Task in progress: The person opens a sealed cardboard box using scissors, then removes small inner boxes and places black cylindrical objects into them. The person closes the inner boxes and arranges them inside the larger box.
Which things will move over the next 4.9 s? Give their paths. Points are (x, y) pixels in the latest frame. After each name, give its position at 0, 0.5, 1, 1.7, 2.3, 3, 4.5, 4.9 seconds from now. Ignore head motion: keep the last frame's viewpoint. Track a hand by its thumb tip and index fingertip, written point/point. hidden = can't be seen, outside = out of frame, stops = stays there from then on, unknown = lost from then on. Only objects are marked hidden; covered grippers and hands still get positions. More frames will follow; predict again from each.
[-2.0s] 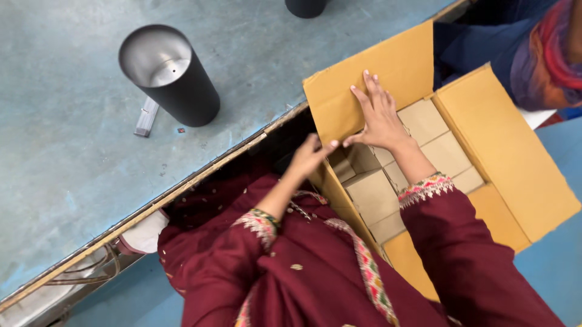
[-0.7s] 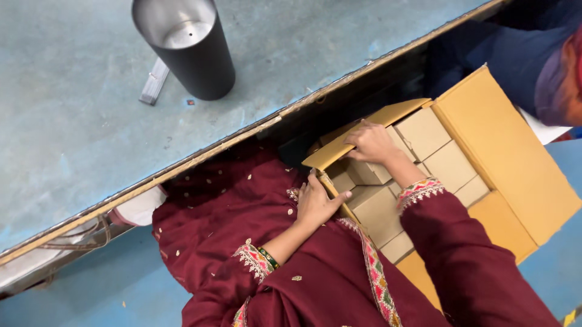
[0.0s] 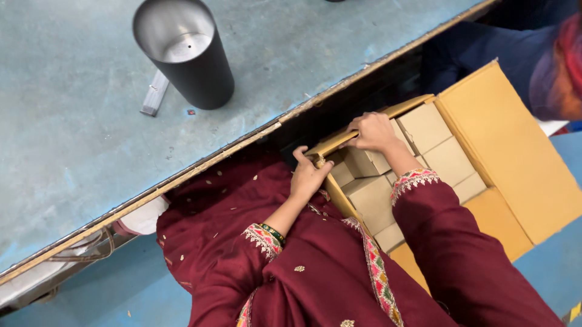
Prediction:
large yellow-brown cardboard carton: (414, 177) (422, 197) (399, 184) stops
small brown cardboard box: (375, 154) (375, 154) (370, 150) (389, 147) (177, 123) (177, 93) (176, 109) (161, 123)
left hand: (331, 161)/(303, 145) (316, 173)/(310, 168) (306, 191)/(293, 172) (249, 209)/(251, 200) (240, 224)/(237, 213) (204, 199)/(199, 188) (161, 128)/(122, 134) (152, 151)/(116, 159)
right hand: (337, 146)/(346, 131) (331, 161)/(344, 146) (346, 170)/(380, 131) (393, 161)/(416, 108) (179, 150)/(137, 76) (143, 70)/(117, 27) (143, 106)/(105, 64) (109, 91)/(74, 54)

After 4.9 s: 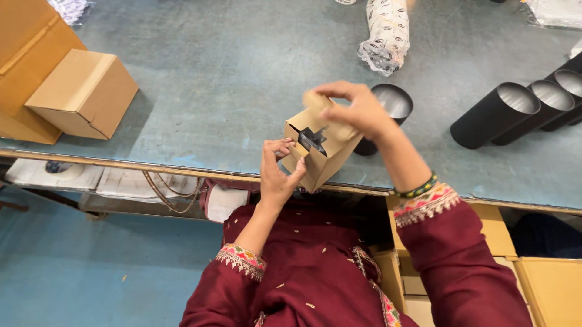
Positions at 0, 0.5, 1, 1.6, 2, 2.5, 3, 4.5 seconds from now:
black metal cylinder: (385, 114) (385, 114) (383, 125) (424, 138) (400, 129) (373, 116) (381, 114) (381, 114)
left hand: (303, 159)/(286, 149) (300, 154)/(287, 146) (298, 153)/(285, 141) (321, 149)/(315, 133) (315, 136)/(307, 119) (301, 140)/(305, 125) (308, 142)/(305, 123) (295, 95)/(297, 83)
right hand: (322, 115)/(316, 92) (369, 54)/(358, 44) (371, 122)/(392, 110) (477, 127)/(447, 127) (401, 129)/(418, 129) (357, 134)/(384, 113) (367, 146)/(419, 120) (355, 172)/(355, 167)

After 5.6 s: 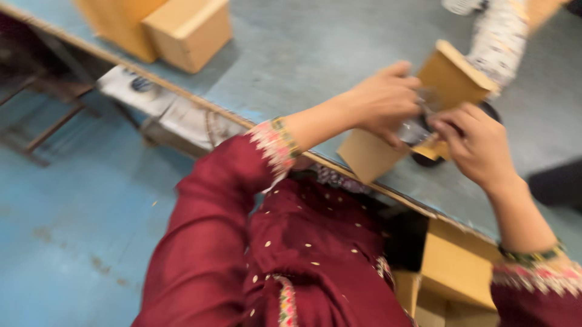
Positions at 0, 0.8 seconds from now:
small brown cardboard box: (391, 136) (376, 156)
plastic-wrapped black item: (416, 125) (396, 129)
left hand: (392, 147)/(398, 117) (395, 163)/(388, 103)
right hand: (438, 126)/(436, 122) (400, 158)/(401, 149)

